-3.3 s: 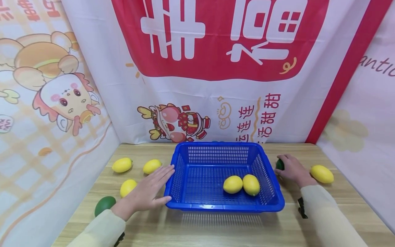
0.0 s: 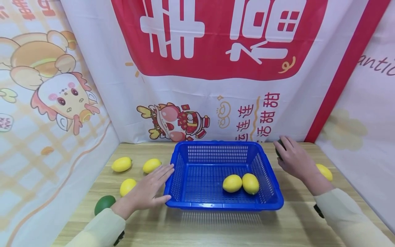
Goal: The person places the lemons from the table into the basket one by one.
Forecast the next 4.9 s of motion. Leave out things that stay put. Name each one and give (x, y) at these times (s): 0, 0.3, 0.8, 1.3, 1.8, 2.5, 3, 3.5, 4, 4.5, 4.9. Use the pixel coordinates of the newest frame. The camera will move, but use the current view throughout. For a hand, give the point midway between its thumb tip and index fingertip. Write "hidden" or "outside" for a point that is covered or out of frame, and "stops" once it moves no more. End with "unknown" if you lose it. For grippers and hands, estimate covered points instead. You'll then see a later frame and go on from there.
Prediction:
dark green lemon: (280, 150) (278, 149) (272, 148) (265, 148) (256, 150) (246, 154) (242, 158) (242, 162) (242, 166) (245, 170) (245, 170)
right hand: (273, 150) (271, 150) (264, 149) (256, 149) (247, 150) (237, 156) (233, 159) (233, 163) (234, 163) (238, 161) (242, 158)

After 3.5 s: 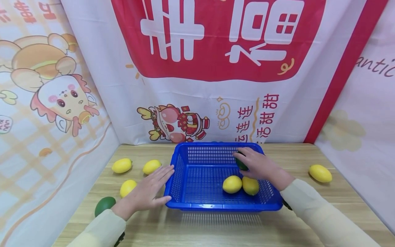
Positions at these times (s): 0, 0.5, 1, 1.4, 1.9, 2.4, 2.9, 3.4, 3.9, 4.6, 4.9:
dark green lemon: (242, 163) (242, 167) (245, 171) stops
right hand: (233, 164) (234, 163) (238, 162) (242, 159) (251, 155) (263, 151) (278, 150) (293, 151) (299, 154) (307, 157) (307, 160)

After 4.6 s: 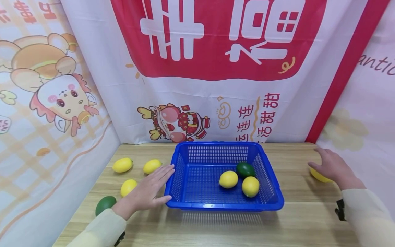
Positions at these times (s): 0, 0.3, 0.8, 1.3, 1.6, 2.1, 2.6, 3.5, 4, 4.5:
yellow lemon: (321, 174) (321, 174) (319, 171) (319, 172) (319, 172) (319, 171) (319, 170) (318, 160) (318, 153) (317, 149)
right hand: (308, 157) (308, 159) (311, 166) (310, 168) (312, 170) (314, 170) (312, 169) (310, 160) (314, 151) (314, 147)

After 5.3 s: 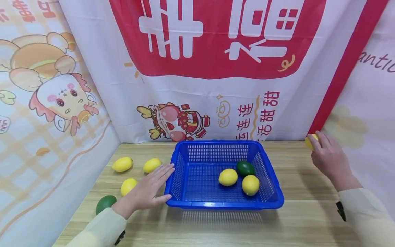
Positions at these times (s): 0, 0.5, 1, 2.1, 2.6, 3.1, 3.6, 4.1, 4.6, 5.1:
yellow lemon: (313, 143) (307, 140) (298, 138) (268, 140) (256, 143) (248, 149) (244, 156) (242, 161) (234, 161) (224, 163)
right hand: (309, 141) (303, 139) (292, 139) (263, 141) (251, 145) (241, 150) (237, 157) (235, 162) stops

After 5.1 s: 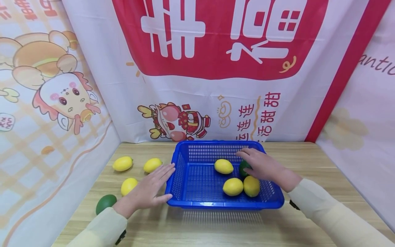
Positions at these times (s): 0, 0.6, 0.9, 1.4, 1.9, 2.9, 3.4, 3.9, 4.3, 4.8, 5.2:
left hand: (171, 181) (171, 181) (171, 181) (171, 181) (166, 180) (141, 182) (121, 186) (112, 192) (109, 197) (112, 200) (115, 200)
right hand: (236, 162) (238, 160) (240, 158) (249, 154) (258, 160) (267, 183) (269, 190) stops

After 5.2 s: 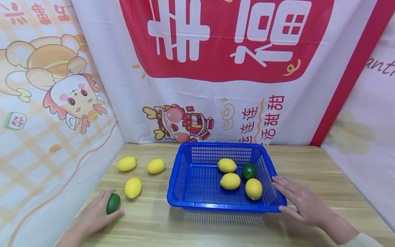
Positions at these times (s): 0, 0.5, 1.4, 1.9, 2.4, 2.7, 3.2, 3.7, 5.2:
dark green lemon: (112, 204) (113, 203) (113, 202) (112, 194) (117, 184) (120, 180) (126, 173) (134, 168) (182, 157)
left hand: (119, 200) (117, 200) (115, 199) (114, 192) (118, 182) (121, 177) (125, 171) (134, 167) (185, 157)

